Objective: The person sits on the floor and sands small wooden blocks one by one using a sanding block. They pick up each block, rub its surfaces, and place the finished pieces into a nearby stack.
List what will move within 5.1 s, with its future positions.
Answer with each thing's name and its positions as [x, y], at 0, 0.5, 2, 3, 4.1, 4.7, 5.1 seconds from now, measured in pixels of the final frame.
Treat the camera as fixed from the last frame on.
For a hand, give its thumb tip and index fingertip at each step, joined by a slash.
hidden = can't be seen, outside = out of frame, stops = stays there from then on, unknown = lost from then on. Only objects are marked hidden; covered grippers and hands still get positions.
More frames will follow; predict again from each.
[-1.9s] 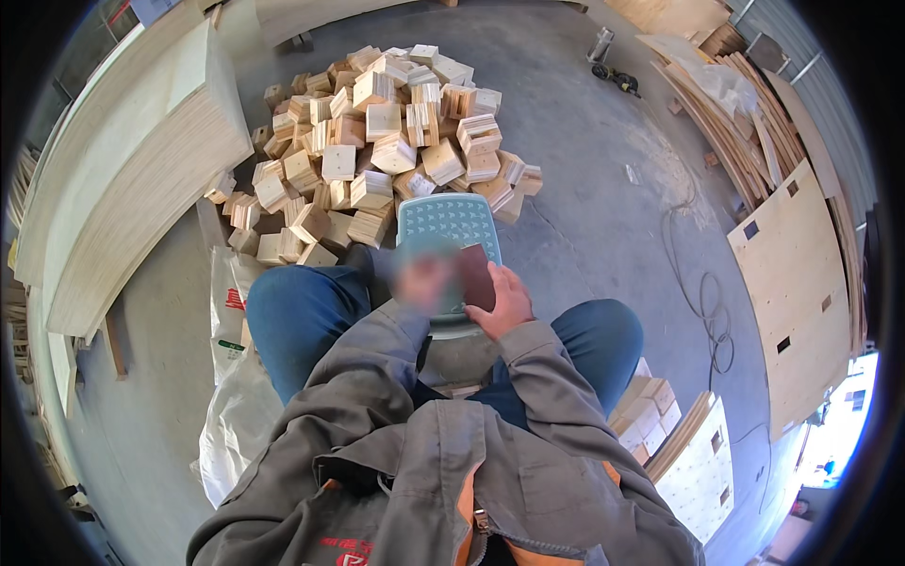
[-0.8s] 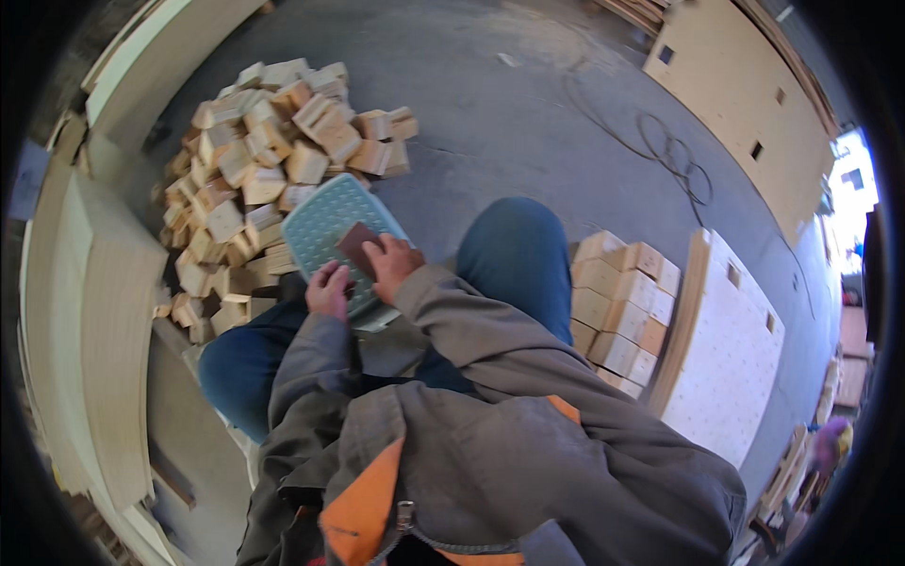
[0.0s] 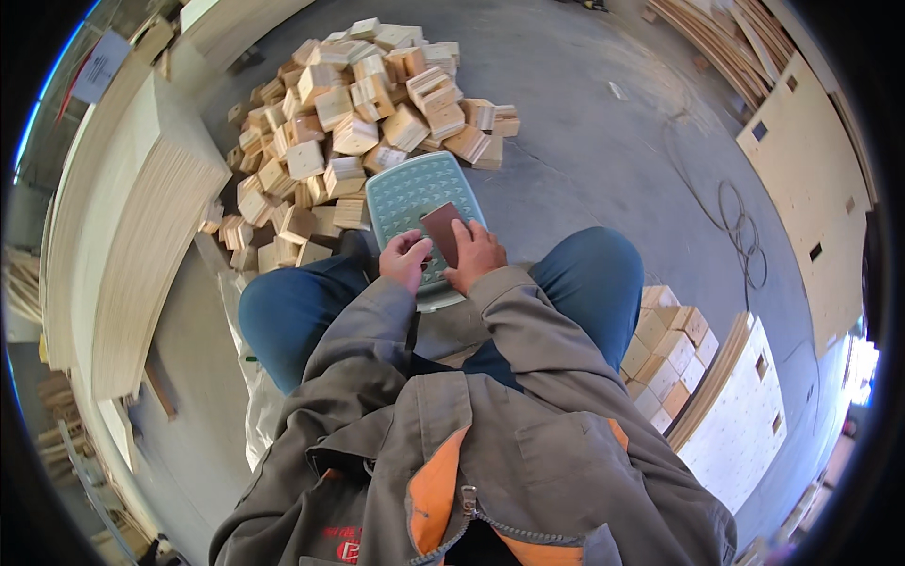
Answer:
reddish-brown sanding block: [445, 233] [446, 233] [471, 236] [469, 229] [470, 240] [477, 219] [496, 208]
layered plywood block: hidden hidden hidden hidden [316, 324] [230, 243] [406, 204]
left hand: [425, 239]/[419, 231] [410, 232]/[403, 225] [423, 206]/[415, 191] [215, 242]/[204, 227] [324, 330]/[294, 325] [233, 256]/[205, 241] [419, 237]/[380, 171]
right hand: [449, 273]/[459, 220] [450, 272]/[461, 221] [464, 258]/[472, 211] [471, 260]/[477, 212] [476, 271]/[477, 221] [471, 250]/[498, 205] [483, 237]/[517, 202]

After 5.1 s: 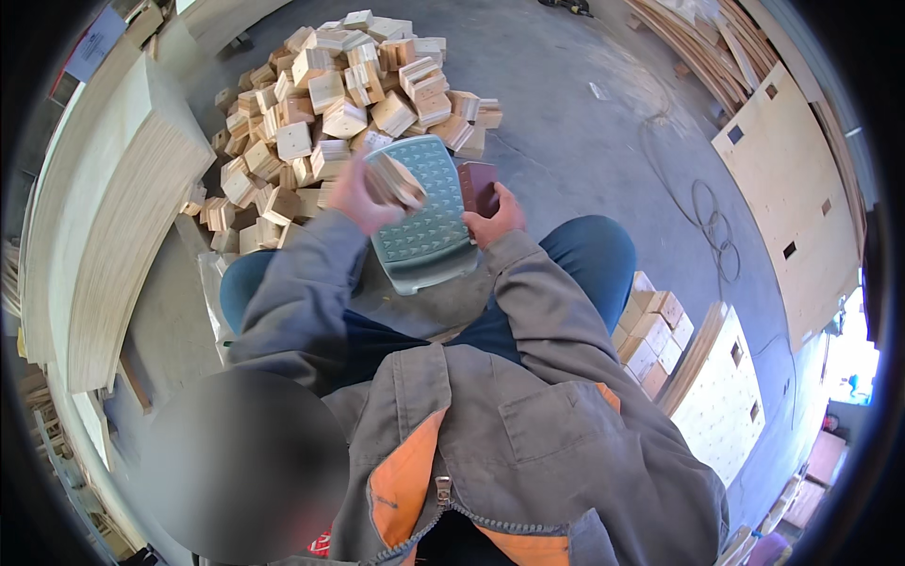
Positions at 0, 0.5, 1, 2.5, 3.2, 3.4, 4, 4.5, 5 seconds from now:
reddish-brown sanding block: [478, 190] [480, 192] [455, 227] [455, 162] [458, 166] [463, 175] [441, 161] [445, 236] [424, 174]
layered plywood block: [393, 181] [427, 216] [437, 211] [440, 210] [445, 207] [445, 207] [442, 207] [446, 204] [432, 213]
left hand: [405, 212]/[369, 150] [429, 249]/[397, 184] [446, 240]/[415, 190] [446, 235]/[421, 196] [452, 232]/[427, 197] [451, 231]/[424, 194] stops
right hand: [466, 216]/[498, 185] [469, 218]/[498, 189] [459, 261]/[464, 208] [451, 184]/[462, 152] [454, 165]/[457, 148] [461, 192]/[470, 164] [443, 188]/[439, 155] [453, 270]/[439, 233] [426, 203]/[421, 169]

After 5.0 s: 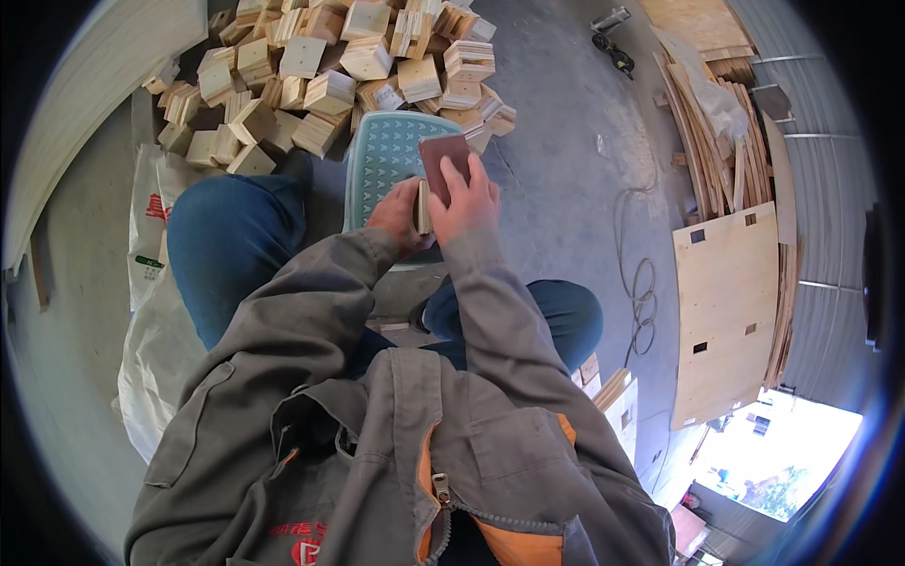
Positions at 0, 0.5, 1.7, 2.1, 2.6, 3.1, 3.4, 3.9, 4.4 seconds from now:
reddish-brown sanding block: [445, 167] [448, 201] [504, 179] [511, 233] [504, 225] [495, 224] [503, 229] [469, 209] [476, 235]
layered plywood block: [428, 207] [430, 212] [447, 209] [434, 204] [439, 192] [434, 206] [433, 205] [434, 209] [441, 208]
right hand: [433, 197]/[445, 160] [441, 232]/[448, 193] [495, 195]/[515, 173] [505, 243]/[526, 228] [495, 238]/[519, 222] [487, 236]/[511, 218] [487, 250]/[517, 224] [454, 238]/[469, 201] [474, 243]/[482, 217]

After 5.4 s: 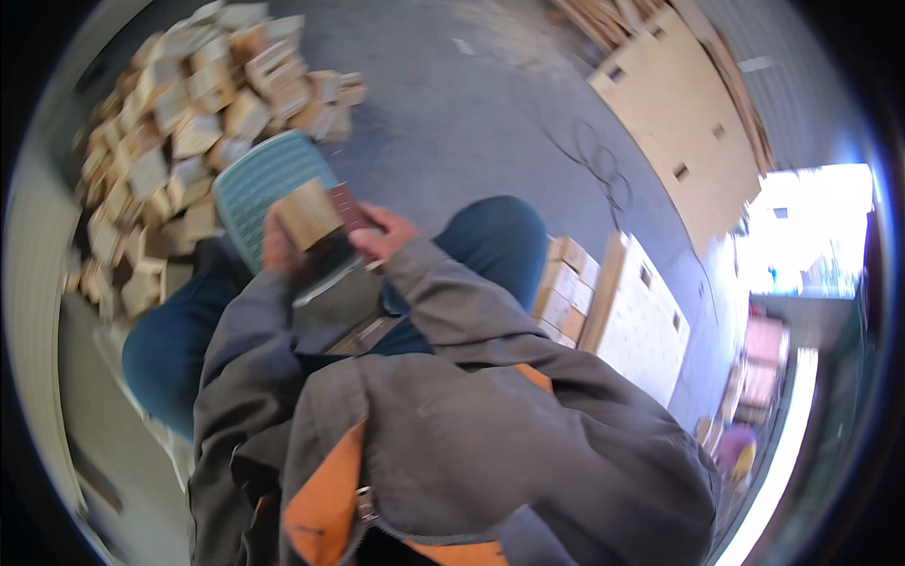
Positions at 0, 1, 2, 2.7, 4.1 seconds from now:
reddish-brown sanding block: [352, 216] [334, 208] [350, 202] [346, 225] [307, 159]
left hand: [296, 214]/[304, 198] [320, 236]/[289, 196] [300, 216]/[298, 196] [334, 230]/[306, 199] [331, 231]/[293, 195]
right hand: [353, 236]/[356, 203] [337, 228]/[344, 195] [337, 236]/[345, 192] [356, 263]/[340, 225] [316, 195]/[304, 158]

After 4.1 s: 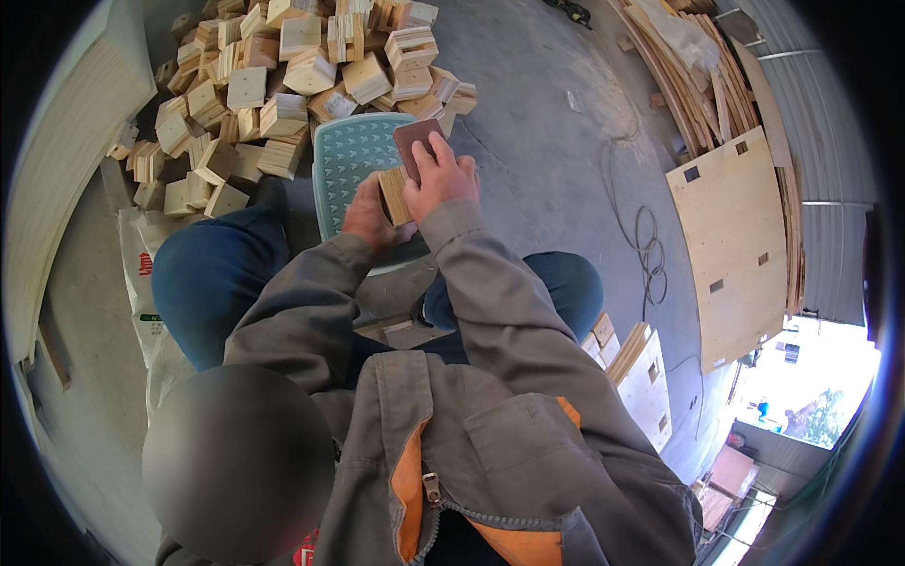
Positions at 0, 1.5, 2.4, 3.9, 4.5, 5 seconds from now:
reddish-brown sanding block: [420, 150] [436, 231] [429, 238] [424, 162] [429, 169] [441, 220]
right hand: [415, 187]/[417, 148] [431, 265]/[431, 224] [424, 272]/[421, 232] [417, 197]/[421, 158] [426, 200]/[427, 163] [436, 253]/[435, 212]

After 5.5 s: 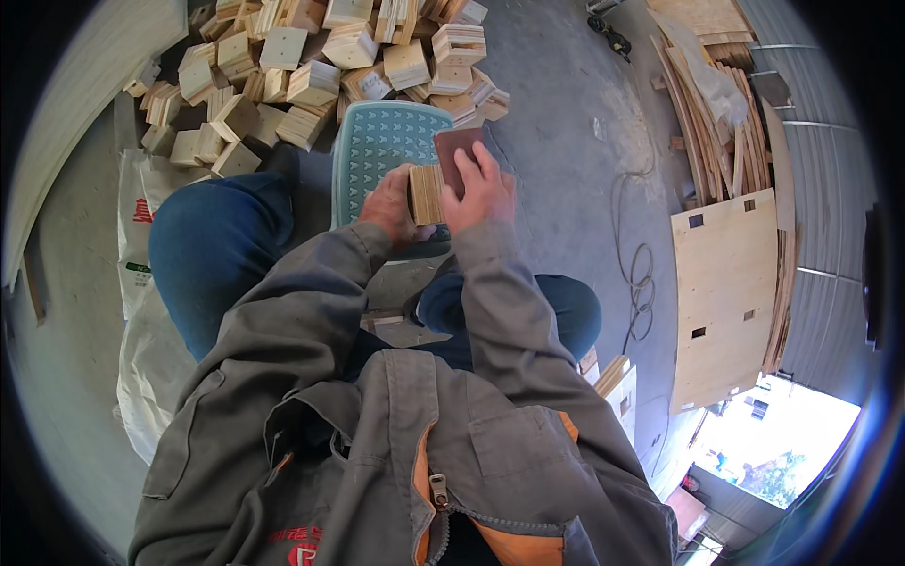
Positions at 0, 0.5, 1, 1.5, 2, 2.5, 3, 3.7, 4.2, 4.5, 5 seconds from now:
reddish-brown sanding block: [460, 160] [462, 221] [456, 156] [465, 234] [463, 150] [475, 241] [480, 250] [477, 238] [471, 240] [471, 241] [486, 234]
layered plywood block: [430, 195] [435, 191] [430, 193] [435, 191] [432, 193] [435, 193] [435, 191] [445, 221] [437, 212] [437, 211] [429, 188]
left hand: [429, 225]/[415, 169] [429, 222]/[417, 169] [426, 225]/[415, 171] [428, 223]/[417, 171] [428, 227]/[416, 170] [428, 221]/[414, 169] [429, 225]/[409, 155] [427, 238]/[432, 193] [428, 230]/[420, 182] [431, 231]/[422, 175] [428, 229]/[398, 151]
right hand: [451, 193]/[459, 155] [450, 253]/[459, 214] [449, 188]/[456, 152] [453, 265]/[462, 227] [455, 178]/[467, 144] [477, 242]/[477, 221] [488, 249]/[488, 234] [478, 241]/[480, 228] [474, 244]/[475, 230] [471, 244]/[474, 231] [482, 243]/[497, 225]

